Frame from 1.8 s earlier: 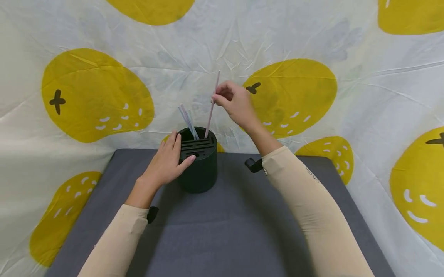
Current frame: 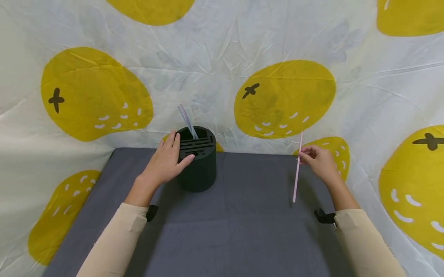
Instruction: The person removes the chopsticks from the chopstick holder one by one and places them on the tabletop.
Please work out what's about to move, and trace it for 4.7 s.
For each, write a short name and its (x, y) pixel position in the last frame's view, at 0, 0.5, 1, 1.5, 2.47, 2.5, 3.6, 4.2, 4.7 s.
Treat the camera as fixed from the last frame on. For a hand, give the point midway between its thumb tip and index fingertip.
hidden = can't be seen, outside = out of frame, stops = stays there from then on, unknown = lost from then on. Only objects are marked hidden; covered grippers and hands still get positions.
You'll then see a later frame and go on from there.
pink straw-like chopstick: (298, 168) (301, 184) (303, 193) (301, 198) (301, 199) (301, 199) (301, 200) hidden hidden
right hand: (304, 154) (304, 169) (304, 178) (300, 185) (301, 185) (301, 185) (280, 160) (247, 140) (220, 125)

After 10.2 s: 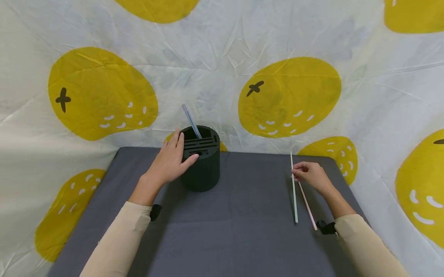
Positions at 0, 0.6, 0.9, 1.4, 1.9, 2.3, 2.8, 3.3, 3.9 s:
pale green straw-like chopstick: (293, 187) (297, 195) (298, 196) (298, 196) (298, 199) (299, 199) (299, 199) (299, 199) hidden
right hand: (297, 172) (297, 181) (298, 183) (298, 183) (298, 185) (298, 179) (286, 164) (263, 145) (230, 128)

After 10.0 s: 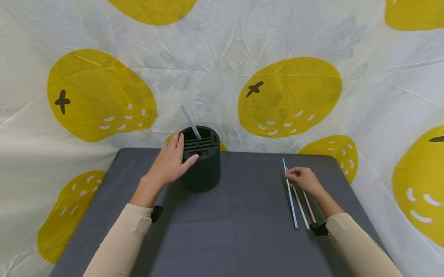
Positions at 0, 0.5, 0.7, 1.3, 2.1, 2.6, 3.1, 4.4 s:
right hand: (291, 177) (290, 182) (290, 183) (289, 184) (289, 182) (288, 174) (276, 158) (209, 121)

